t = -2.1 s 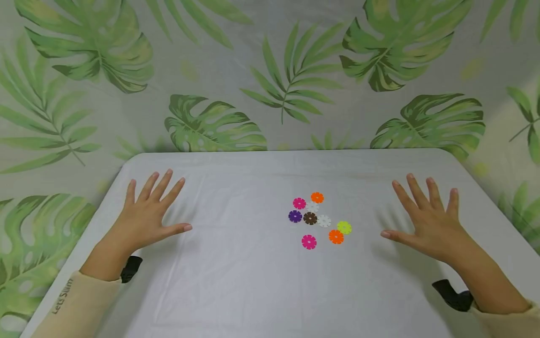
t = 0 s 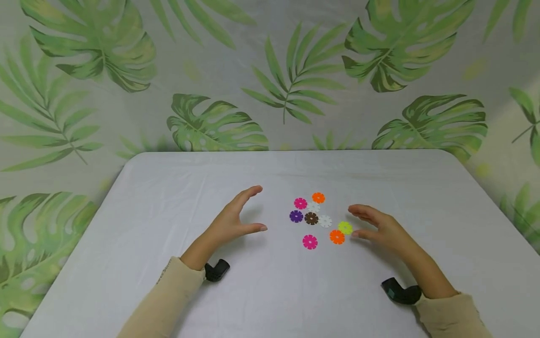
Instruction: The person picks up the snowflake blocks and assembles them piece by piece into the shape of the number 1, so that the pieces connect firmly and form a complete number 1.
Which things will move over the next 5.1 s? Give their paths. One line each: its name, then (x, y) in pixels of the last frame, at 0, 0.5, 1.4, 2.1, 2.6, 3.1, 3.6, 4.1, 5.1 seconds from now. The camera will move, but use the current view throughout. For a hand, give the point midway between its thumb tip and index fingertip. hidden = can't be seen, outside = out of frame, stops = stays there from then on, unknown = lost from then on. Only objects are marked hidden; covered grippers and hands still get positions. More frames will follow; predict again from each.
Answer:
purple snowflake block: (296, 216) (296, 216) (296, 216) (296, 216) (296, 215) (294, 213) (292, 203) (287, 193) (295, 195)
yellow snowflake block: (345, 228) (345, 228) (345, 228) (345, 228) (347, 228) (350, 226) (352, 217) (346, 201) (322, 194)
left hand: (268, 206) (278, 212) (290, 214) (299, 214) (300, 215) (299, 212) (296, 203) (290, 191) (299, 194)
right hand: (353, 221) (349, 225) (348, 226) (348, 225) (347, 227) (350, 226) (352, 218) (346, 203) (324, 195)

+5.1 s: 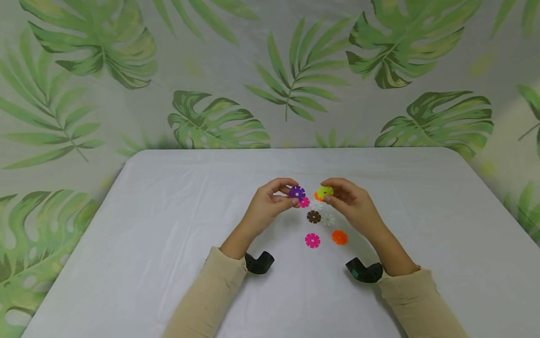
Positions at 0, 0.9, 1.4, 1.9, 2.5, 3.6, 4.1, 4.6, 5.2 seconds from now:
purple snowflake block: (297, 193) (302, 199) (303, 201) (303, 201) (302, 201) (301, 200) (299, 203) (296, 205) (294, 207)
yellow snowflake block: (325, 192) (318, 198) (317, 198) (317, 198) (315, 199) (314, 198) (313, 200) (310, 203) (308, 204)
left hand: (302, 193) (306, 200) (307, 201) (307, 203) (307, 203) (305, 201) (308, 201) stops
right hand: (327, 193) (322, 198) (320, 199) (321, 200) (320, 203) (321, 197) (320, 199) (318, 202) (316, 203)

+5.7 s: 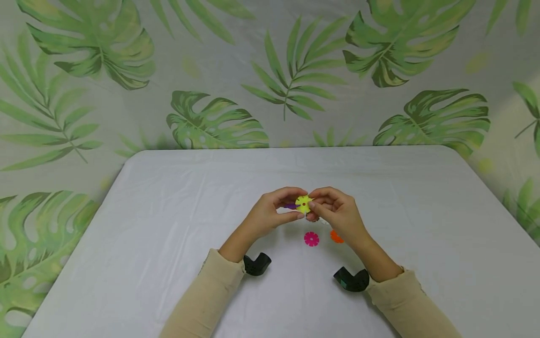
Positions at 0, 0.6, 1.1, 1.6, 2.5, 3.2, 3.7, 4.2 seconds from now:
right hand: (313, 202) (320, 191) (333, 196) (342, 213) (339, 228) stops

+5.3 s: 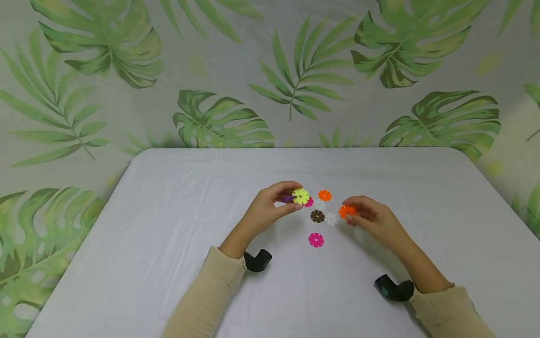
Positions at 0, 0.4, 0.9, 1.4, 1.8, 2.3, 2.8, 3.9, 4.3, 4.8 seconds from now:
orange snowflake block: (347, 212) (339, 202) (330, 194) (320, 191) (318, 194) (317, 194) (314, 195) (314, 198) stops
right hand: (347, 212) (341, 202) (331, 193) (323, 190) (320, 194) (319, 195) (316, 196) (318, 200) stops

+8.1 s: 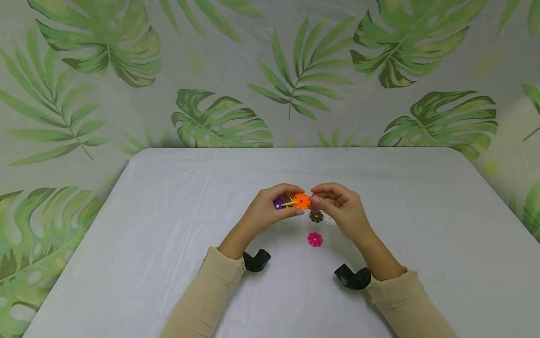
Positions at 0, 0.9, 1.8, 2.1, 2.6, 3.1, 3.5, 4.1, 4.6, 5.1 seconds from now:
white snowflake block: (329, 221) (329, 221) (329, 221) (329, 221) (331, 217) (332, 218) (332, 212) (329, 199) (324, 195) (317, 198)
right hand: (317, 197) (332, 201) (330, 214) (330, 215) (330, 219) (330, 218) (330, 210) (329, 197) (327, 194) (320, 198)

